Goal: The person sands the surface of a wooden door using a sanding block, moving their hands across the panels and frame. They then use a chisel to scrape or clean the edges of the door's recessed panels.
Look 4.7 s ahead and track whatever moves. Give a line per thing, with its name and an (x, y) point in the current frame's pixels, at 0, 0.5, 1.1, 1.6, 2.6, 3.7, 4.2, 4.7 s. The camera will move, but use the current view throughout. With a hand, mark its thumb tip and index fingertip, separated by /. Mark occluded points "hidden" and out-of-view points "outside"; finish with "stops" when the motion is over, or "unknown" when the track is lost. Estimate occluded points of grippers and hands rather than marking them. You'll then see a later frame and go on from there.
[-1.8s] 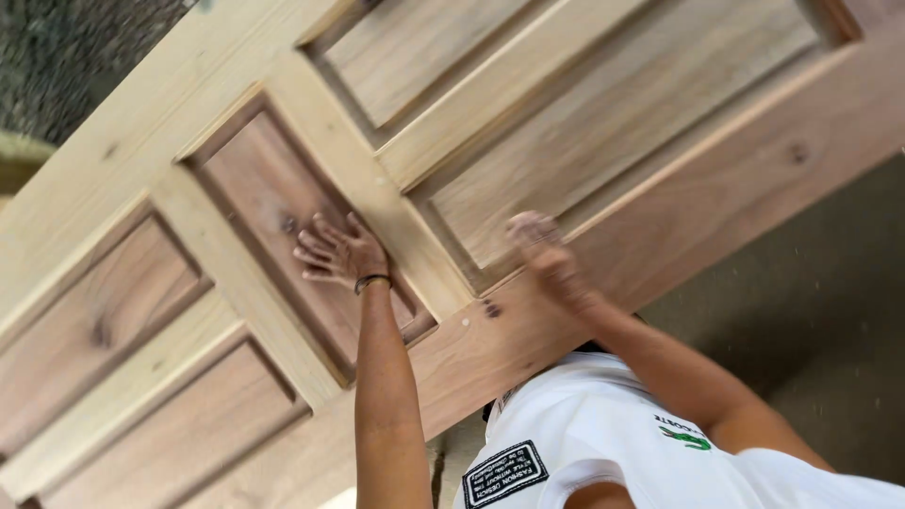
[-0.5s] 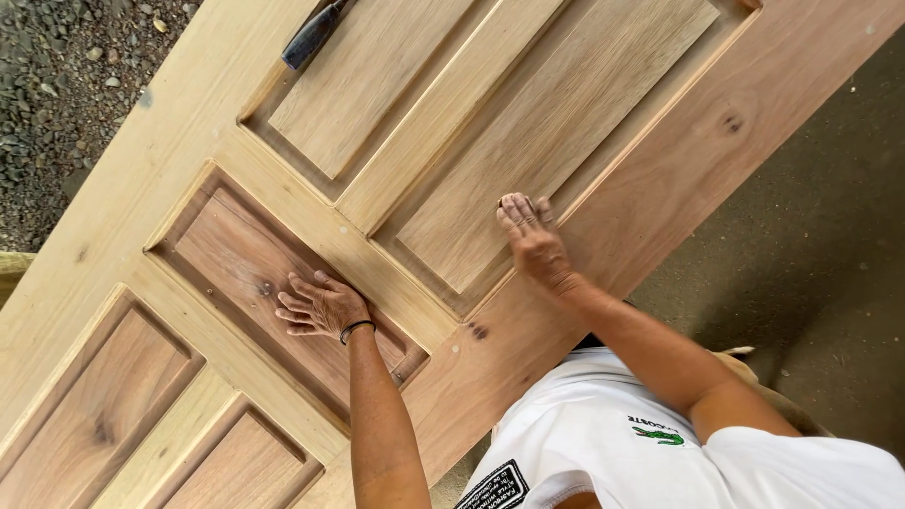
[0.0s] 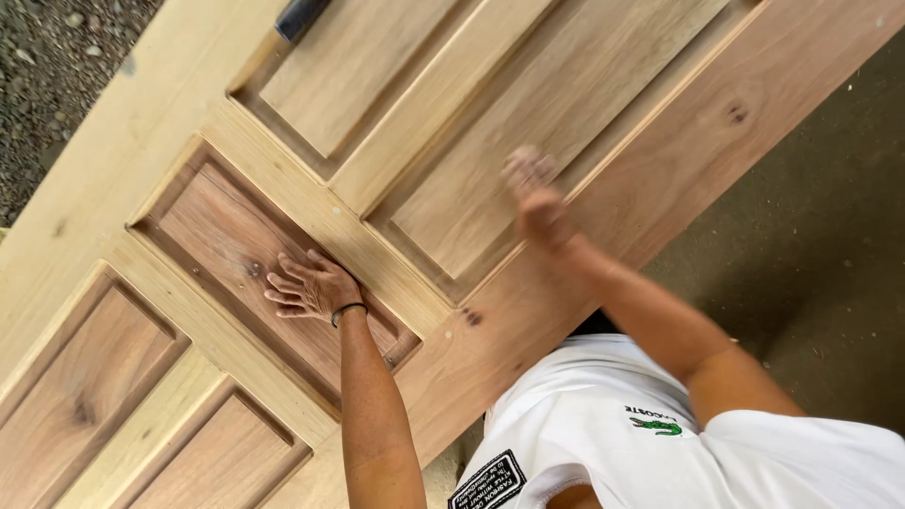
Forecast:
small folded piece of sandpaper: hidden hidden (601, 55) (583, 46) hidden hidden outside hidden
right hand: (534, 182)/(522, 163) (608, 96)/(596, 69) (598, 99)/(587, 68) (595, 80)/(575, 57) (482, 203)/(467, 176) (637, 34)/outside outside (629, 28)/(623, 42)

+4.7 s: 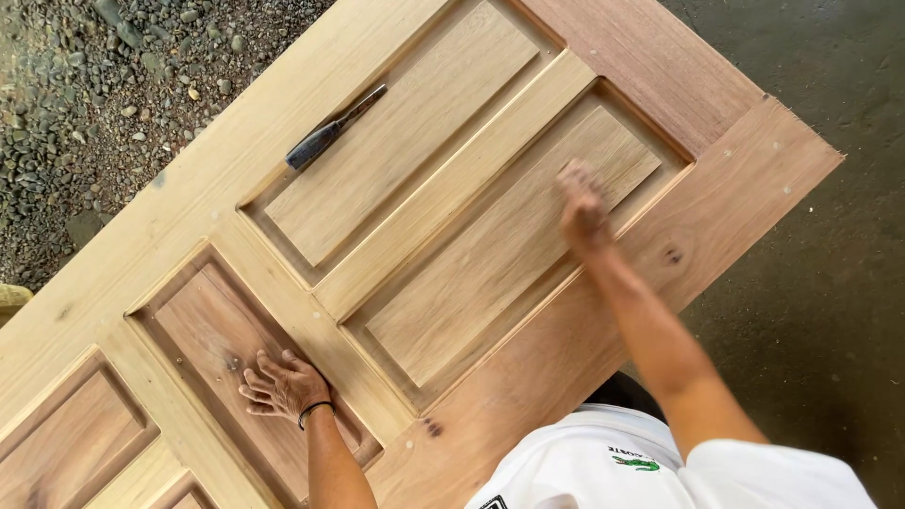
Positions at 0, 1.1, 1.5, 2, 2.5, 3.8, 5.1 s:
small folded piece of sandpaper: hidden hidden hidden (626, 138) (646, 152) (644, 163) (539, 248)
right hand: (572, 184)/(566, 195) (543, 211)/(531, 189) (550, 211)/(543, 190) (620, 176)/(616, 147) (633, 177)/(637, 158) (630, 188)/(633, 169) (556, 269)/(543, 245)

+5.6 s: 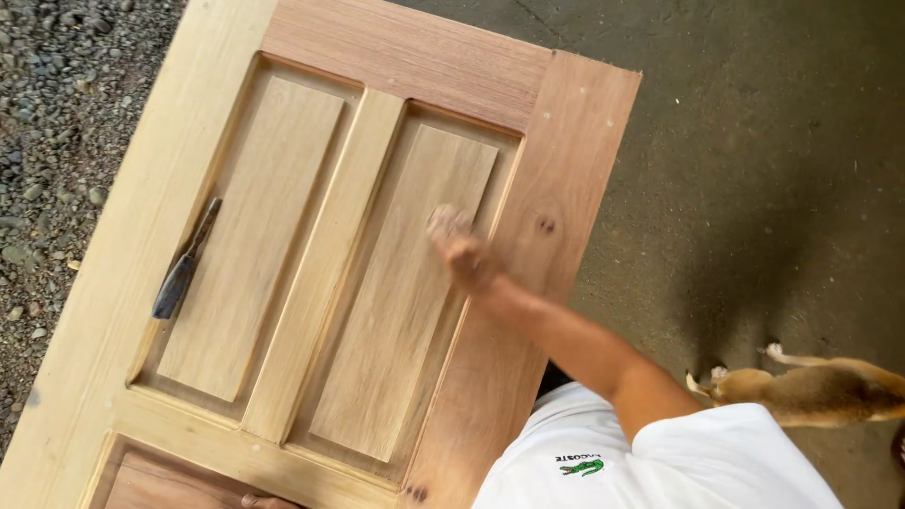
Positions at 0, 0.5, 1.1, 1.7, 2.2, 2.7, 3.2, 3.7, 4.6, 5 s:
small folded piece of sandpaper: (442, 219) (459, 160) (431, 188) (410, 183) (402, 164) (411, 149) (420, 133) (459, 182) hidden hidden
right hand: (441, 232)/(437, 217) (464, 197)/(450, 170) (452, 215)/(428, 189) (422, 203)/(411, 183) (417, 187)/(401, 168) (416, 177)/(405, 162) (437, 157)/(419, 144) (486, 191)/(457, 187) (461, 279)/(441, 264) (447, 290)/(428, 284)

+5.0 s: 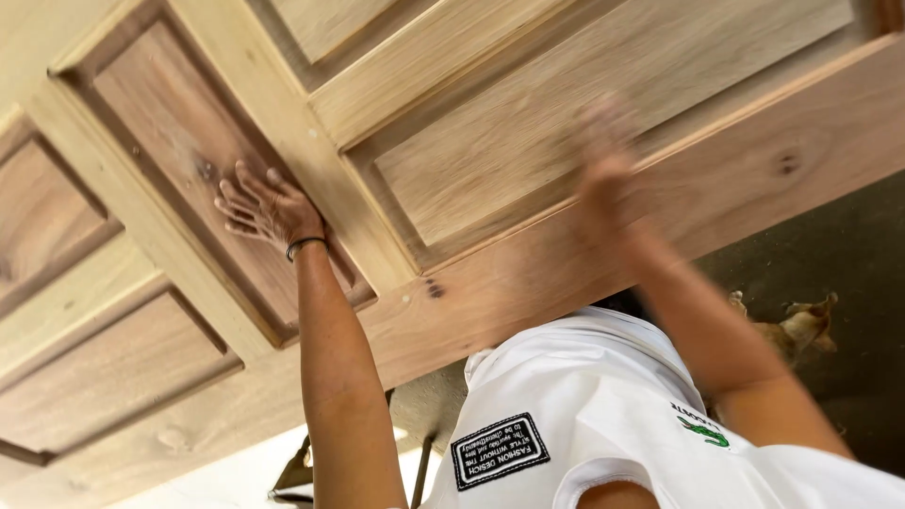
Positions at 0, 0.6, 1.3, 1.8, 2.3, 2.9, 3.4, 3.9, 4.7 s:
small folded piece of sandpaper: hidden hidden hidden hidden (435, 194) (455, 199) (487, 194) (520, 189) (743, 224)
left hand: (267, 174)/(237, 166) (267, 178)/(240, 170) (268, 175)/(239, 166) (272, 177)/(245, 174) (286, 181)/(262, 170) (282, 179)/(251, 181) (277, 206)/(254, 191) (387, 259)/(383, 250) (678, 112)/(716, 76)
right hand: (618, 132)/(612, 107) (730, 34)/(711, 28) (595, 51)/(579, 27) unknown

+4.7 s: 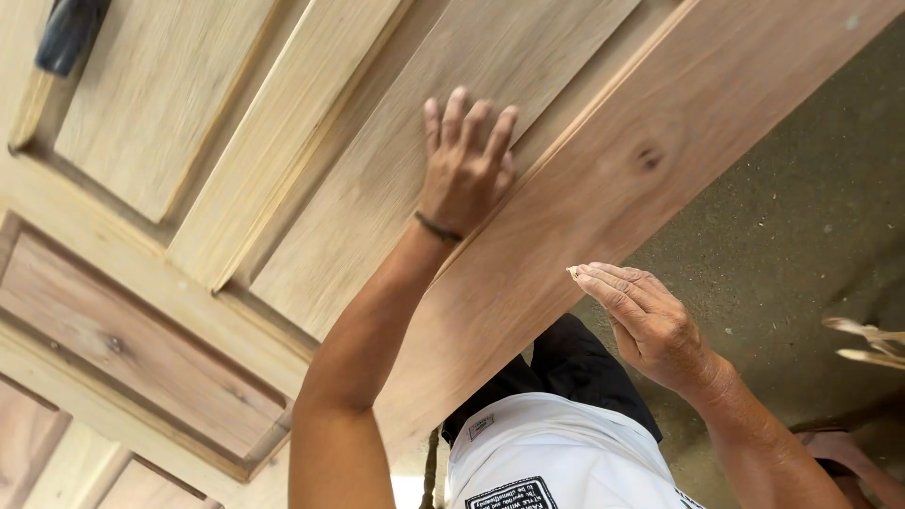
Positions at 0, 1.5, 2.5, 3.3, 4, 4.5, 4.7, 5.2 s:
small folded piece of sandpaper: (574, 270) (632, 7) (617, 52) (558, 116) (609, 76) (603, 82) (435, 259) (447, 256)
left hand: (501, 153)/(511, 112) (636, 11)/(621, 19) (606, 65)/(605, 55) (541, 131)/(542, 129) (598, 72)/(595, 75) (580, 82)/(583, 89) (433, 266)/(423, 262) (436, 257)/(430, 263)
right hand: (608, 297)/(579, 280) (636, 130)/(636, 102) (642, 137)/(642, 115) (643, 143)/(644, 127) (662, 137)/(656, 123) (648, 143)/(640, 128) (645, 144)/(638, 132) unknown

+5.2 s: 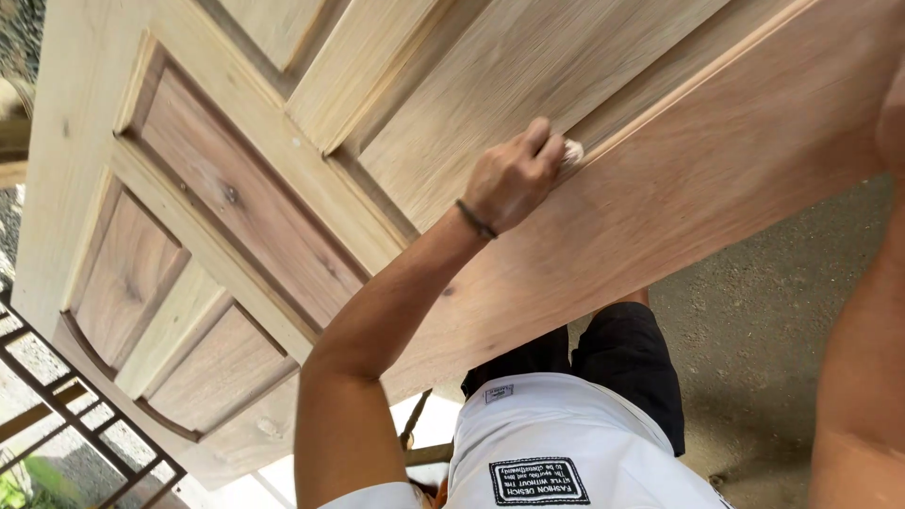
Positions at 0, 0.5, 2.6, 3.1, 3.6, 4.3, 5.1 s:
small folded piece of sandpaper: (571, 153) (461, 229) hidden hidden (419, 66) (348, 256) (518, 22)
left hand: (558, 152)/(549, 158) (474, 232)/(455, 227) unknown

